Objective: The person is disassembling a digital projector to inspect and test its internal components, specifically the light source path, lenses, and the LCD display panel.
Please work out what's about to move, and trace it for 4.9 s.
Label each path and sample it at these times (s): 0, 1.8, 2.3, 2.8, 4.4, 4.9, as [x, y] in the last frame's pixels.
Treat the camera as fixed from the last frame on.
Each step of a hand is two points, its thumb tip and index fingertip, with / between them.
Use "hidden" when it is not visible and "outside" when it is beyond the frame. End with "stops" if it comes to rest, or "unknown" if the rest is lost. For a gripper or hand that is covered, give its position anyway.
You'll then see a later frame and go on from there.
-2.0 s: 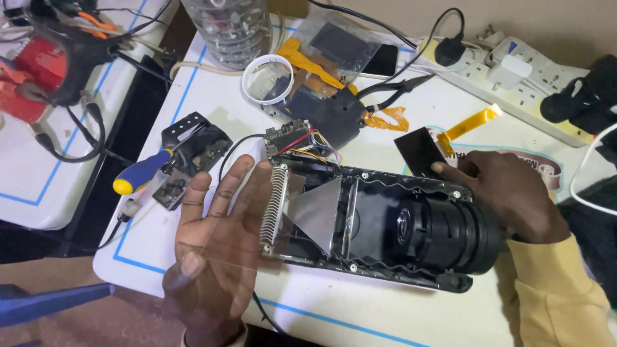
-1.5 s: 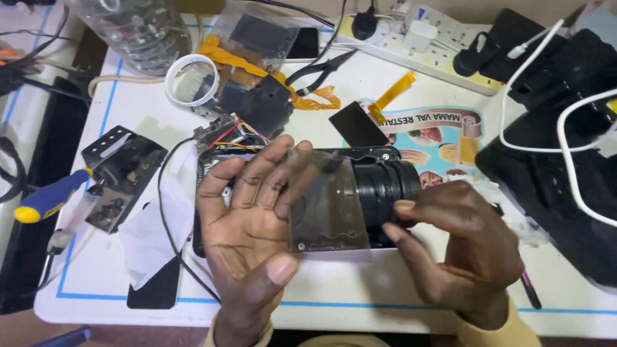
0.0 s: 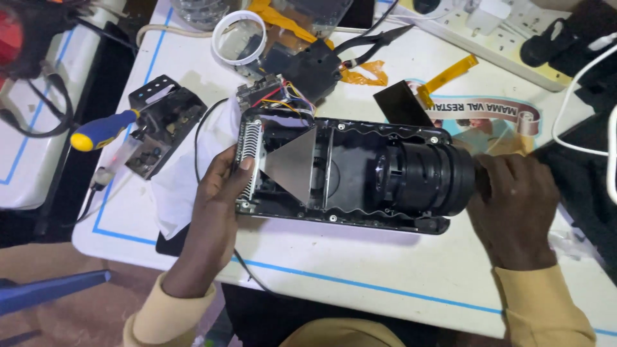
open projector body: [349, 173] [378, 175] [381, 168] [378, 161] [371, 162] [373, 162]
small green screwdriver: hidden hidden hidden [520, 246] [570, 220] [508, 219]
clear Fresnel lens: [316, 169] [337, 190] [338, 184] [343, 178] stops
left hand: [251, 162]/[249, 139] [269, 167]/[239, 121] [268, 166]/[243, 122] [270, 165]/[243, 122] [284, 163]/[249, 113] [286, 164]/[249, 114]

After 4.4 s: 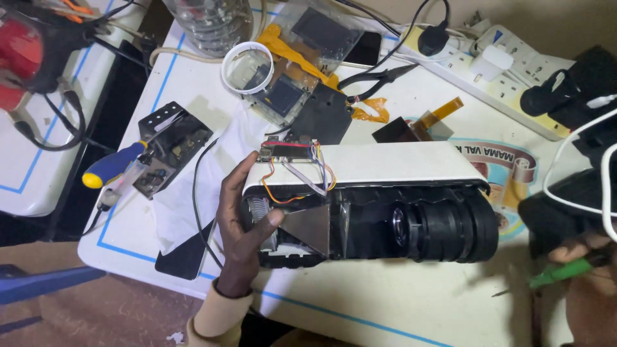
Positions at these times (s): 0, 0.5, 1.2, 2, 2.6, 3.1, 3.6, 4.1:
open projector body: [366, 207] [370, 208] [352, 200] [360, 262] [356, 253] [348, 205] [295, 180] [283, 175]
small green screwdriver: [559, 273] [495, 273] [455, 267] [463, 169] [363, 121] [448, 19] [432, 95] [335, 127]
black plastic cover plate: [323, 118] [323, 118] [323, 118] [323, 118] [334, 132] [380, 41] [347, 77] [301, 93]
clear Fresnel lens: [334, 227] [337, 228] [324, 221] [330, 284] [326, 280] [318, 220] hidden hidden
left hand: [281, 212]/[252, 157] [283, 214]/[252, 159] [268, 217]/[239, 157] [271, 282]/[253, 200] [264, 276]/[254, 194] [257, 231]/[241, 151] [221, 216]/[185, 153] [252, 177]/[209, 128]
right hand: outside/[601, 226] [501, 233]/[491, 218] [466, 224]/[459, 224] [422, 181]/[432, 170] [351, 161]/[332, 113] [375, 95]/outside [313, 144]/[416, 122] [260, 135]/[339, 143]

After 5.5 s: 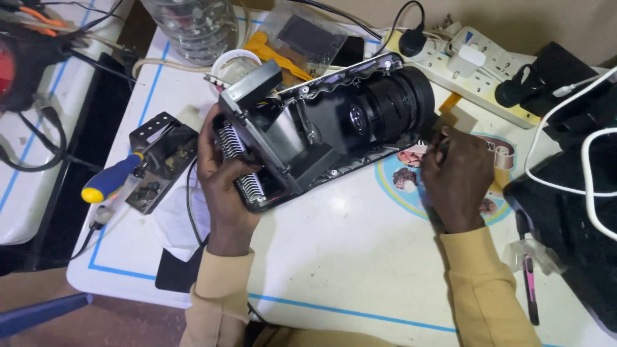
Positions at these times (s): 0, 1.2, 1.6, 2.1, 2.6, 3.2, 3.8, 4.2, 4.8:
open projector body: [328, 130] [405, 131] [400, 129] [394, 122] [404, 120] [404, 121] [409, 124] stops
small green screwdriver: [439, 143] [552, 13] outside [402, 27] [412, 81] [427, 173] [395, 177] stops
black plastic cover plate: [275, 130] [412, 32] [382, 31] [393, 56] [404, 59] stops
left hand: [252, 168]/[214, 109] [333, 139]/[317, 81] [329, 145]/[317, 77] [322, 137]/[312, 68] [328, 138]/[317, 69] [331, 140]/[315, 74] [333, 148]/[317, 84] stops
right hand: [437, 146]/[445, 130] [471, 6]/[525, 34] [423, 18]/[438, 18] [416, 37]/[406, 45] unknown

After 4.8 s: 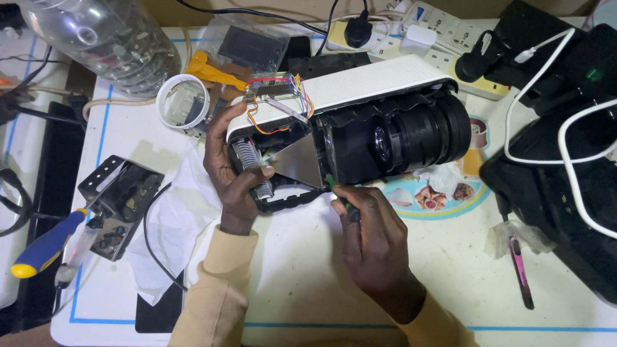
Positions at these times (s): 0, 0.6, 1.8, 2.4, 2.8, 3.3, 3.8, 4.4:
right hand: [340, 205]/[340, 189] [335, 214]/[329, 194] [339, 207]/[337, 191] [341, 211]/[341, 194] [340, 213]/[332, 193] [348, 218]/[341, 202] [337, 206]/[336, 191] [352, 216]/[342, 200]

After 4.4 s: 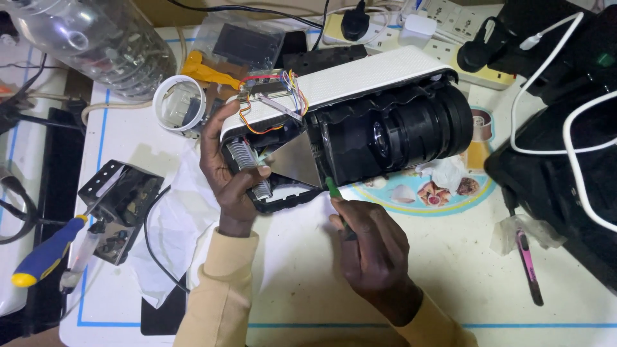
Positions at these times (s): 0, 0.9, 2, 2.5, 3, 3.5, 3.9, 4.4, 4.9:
open projector body: [344, 126] [353, 125] [315, 164] [308, 165] [313, 165] [316, 162] [316, 161] [319, 165] [319, 165]
tinted glass plate: hidden hidden [462, 109] [444, 107] [446, 111] [469, 101] [473, 90] [459, 112] [465, 107]
small green screwdriver: [335, 196] [387, 268] [360, 260] stops
clear Fresnel lens: [314, 152] [320, 154] [289, 178] [285, 177] [288, 174] [286, 170] [287, 167] [287, 175] [287, 175]
left hand: [265, 172]/[232, 108] [268, 166]/[237, 106] [244, 202]/[216, 137] [236, 199]/[221, 163] [233, 196]/[222, 165] [229, 192]/[222, 158] [228, 184]/[229, 157] [250, 185]/[265, 182] [274, 179]/[266, 186]
right hand: [349, 216]/[338, 200] [389, 241]/[389, 252] [472, 164]/[467, 160] [426, 128]/[462, 103] [426, 121]/[452, 103] [463, 123]/[489, 96] [492, 125]/[492, 95] [480, 134]/[478, 105] [485, 135]/[479, 108]

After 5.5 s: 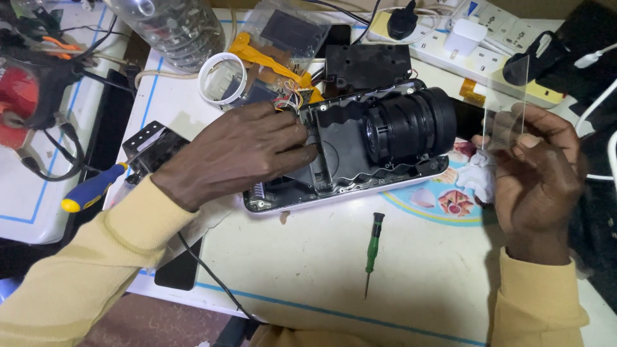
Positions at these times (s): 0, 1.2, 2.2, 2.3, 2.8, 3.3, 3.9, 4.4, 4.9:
tinted glass plate: [505, 104] [484, 119] hidden hidden hidden hidden [295, 138] [268, 136] [263, 153]
clear Fresnel lens: [316, 151] [309, 151] [218, 176] [217, 176] [210, 176] [219, 158] [238, 162] [284, 154] [289, 153]
left hand: [295, 146]/[303, 150] [321, 195]/[305, 107] [150, 257]/[239, 96] [147, 256]/[234, 99] [152, 249]/[223, 104] [194, 219]/[209, 94] [238, 224]/[215, 104] [308, 213]/[253, 103] [306, 210]/[258, 102]
right hand: [521, 140]/[522, 110] [481, 142]/[503, 116] [458, 152]/[466, 151] [457, 158]/[465, 153] [456, 164]/[467, 151] [452, 129]/[451, 133] [311, 144]/[329, 155] [301, 148]/[323, 169] [296, 147]/[318, 173]

